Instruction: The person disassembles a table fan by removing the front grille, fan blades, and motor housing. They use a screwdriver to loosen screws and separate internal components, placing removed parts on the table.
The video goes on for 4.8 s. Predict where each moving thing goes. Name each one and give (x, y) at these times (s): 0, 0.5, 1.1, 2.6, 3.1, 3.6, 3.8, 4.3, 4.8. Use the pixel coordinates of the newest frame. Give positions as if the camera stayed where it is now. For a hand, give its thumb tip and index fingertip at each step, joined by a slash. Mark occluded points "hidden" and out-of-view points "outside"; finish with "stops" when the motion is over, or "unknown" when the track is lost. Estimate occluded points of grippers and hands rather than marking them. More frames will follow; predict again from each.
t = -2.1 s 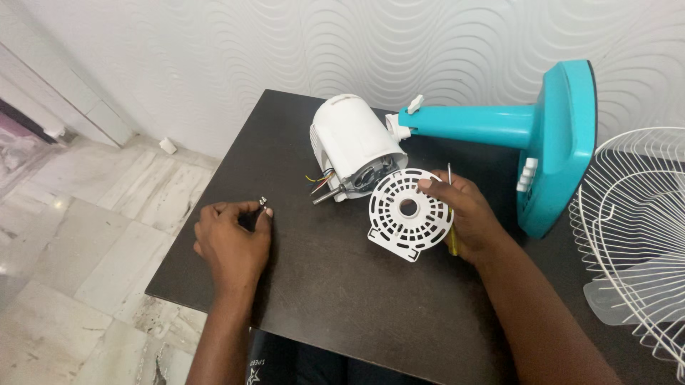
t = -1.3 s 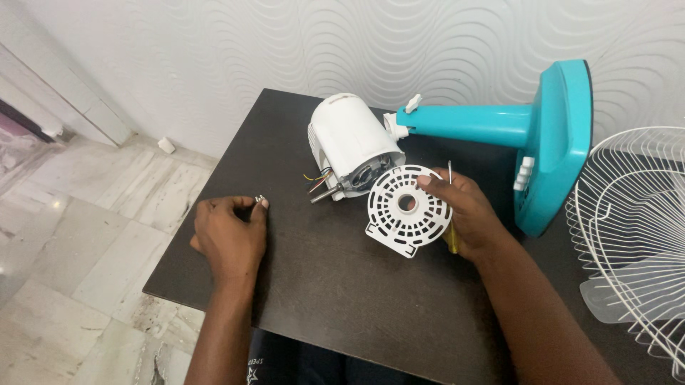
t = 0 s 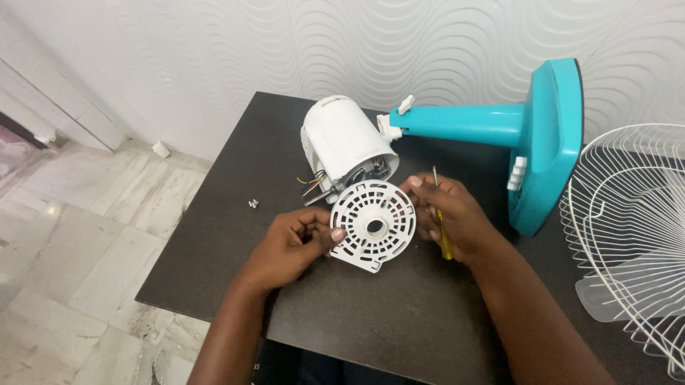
white round slotted cover plate: (372, 225) (373, 221) (486, 262) outside outside outside outside outside outside
yellow-handled screwdriver: (442, 229) (450, 235) (569, 322) outside outside outside outside outside (675, 301)
left hand: (343, 233)/(344, 233) (342, 229)/(346, 227) (454, 257)/(447, 266) outside outside outside outside outside outside
right hand: (415, 179)/(401, 199) (412, 182)/(414, 207) (538, 254)/(531, 259) outside outside outside outside outside outside

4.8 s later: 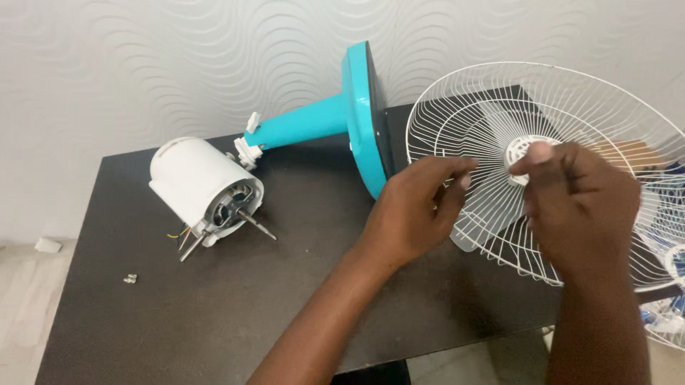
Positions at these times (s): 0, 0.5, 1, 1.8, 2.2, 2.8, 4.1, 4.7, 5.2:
yellow-handled screwdriver: (465, 214) (313, 212) (282, 230) (288, 233) (291, 230) (291, 230) (322, 215) stops
white plastic motor housing: (198, 182) (198, 182) (189, 183) (194, 183) (194, 182) (191, 181) (132, 177) (111, 170) (107, 172)
grey metal fan motor with shaft: (228, 207) (228, 207) (222, 209) (231, 213) (235, 213) (230, 211) (255, 202) stops
left hand: (463, 186)/(469, 164) (239, 211)/(235, 200) (154, 191)/(132, 185) (157, 188)/(143, 188) (158, 192)/(150, 185) (137, 183)/(158, 184) (111, 195)/(84, 207) (145, 198)/(43, 185) (158, 202)/(115, 187)
right hand: (539, 151)/(524, 178) (288, 217)/(303, 230) (229, 212)/(230, 213) (247, 216)/(246, 209) (251, 218)/(249, 204) (252, 224)/(247, 204) (285, 203)/(279, 198) stops

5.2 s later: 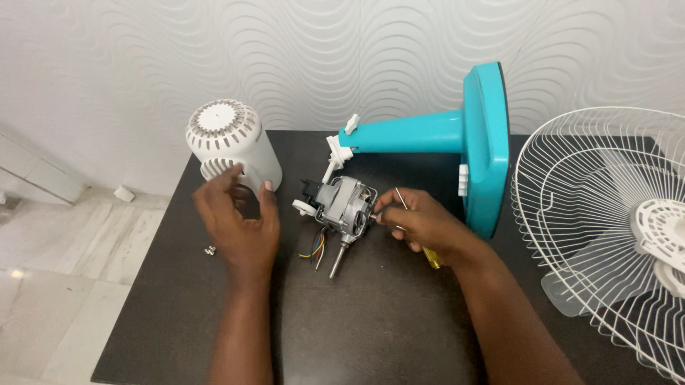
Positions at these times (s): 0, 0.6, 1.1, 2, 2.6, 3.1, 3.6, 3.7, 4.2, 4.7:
yellow-handled screwdriver: (422, 237) (427, 237) (411, 193) (401, 218) (395, 231) (405, 229) stops
grey metal fan motor with shaft: (344, 205) (346, 206) (335, 196) (341, 194) (341, 193) (347, 199) (346, 199) (346, 199) (342, 194) (340, 191)
left hand: (268, 188)/(237, 167) (309, 196)/(301, 205) (298, 189)/(288, 208) (304, 193)/(297, 216) (309, 202)/(300, 221) (324, 219)/(296, 227) (332, 226)/(302, 185) (334, 225)/(306, 186) (326, 209)/(304, 195) (321, 199)/(304, 196)
right hand: (381, 217)/(376, 213) (380, 219)/(379, 213) (373, 200)/(385, 186) (419, 169)/(382, 185) (406, 170)/(366, 189) (414, 162)/(387, 194) (414, 162)/(390, 195) (413, 161)/(391, 195) (414, 161)/(390, 196) (427, 161)/(397, 188)

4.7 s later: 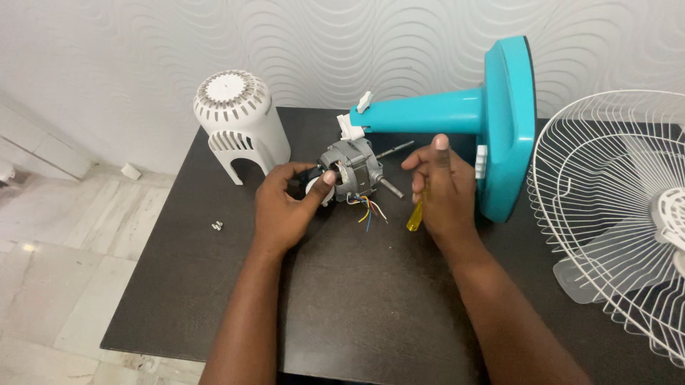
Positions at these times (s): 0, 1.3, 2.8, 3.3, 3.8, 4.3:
yellow-handled screwdriver: (417, 209) (353, 220) (346, 214) stops
left hand: (332, 176)/(314, 173) (332, 190)/(308, 172) (337, 190)/(311, 178) (336, 185)/(315, 183) stops
right hand: (444, 139)/(410, 168) (345, 246)/(330, 206) (351, 217)/(351, 215) stops

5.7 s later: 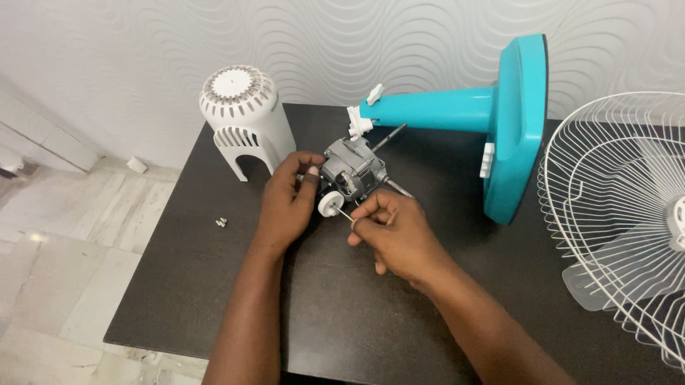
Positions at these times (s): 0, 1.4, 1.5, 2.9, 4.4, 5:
yellow-handled screwdriver: (351, 219) (341, 214) (352, 222) (354, 220) (369, 214) (380, 216)
left hand: (314, 169)/(318, 161) (314, 170)/(320, 164) (313, 170)/(320, 164) (312, 170)/(322, 168) (322, 178)/(324, 169) (325, 182)/(327, 172)
right hand: (357, 223)/(355, 221) (346, 233)/(353, 234) (350, 230)/(361, 230) (350, 225)/(357, 213) (347, 217)/(357, 211) (344, 210)/(350, 207)

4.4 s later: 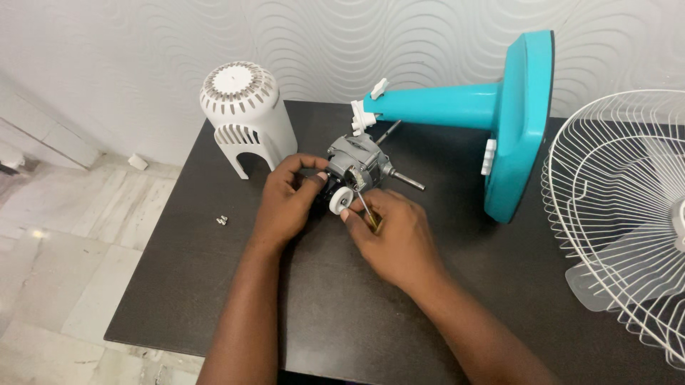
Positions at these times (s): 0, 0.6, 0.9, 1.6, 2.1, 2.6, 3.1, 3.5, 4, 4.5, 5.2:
yellow-handled screwdriver: (370, 213) (382, 215) (385, 217) (387, 217) (387, 219) (389, 218) stops

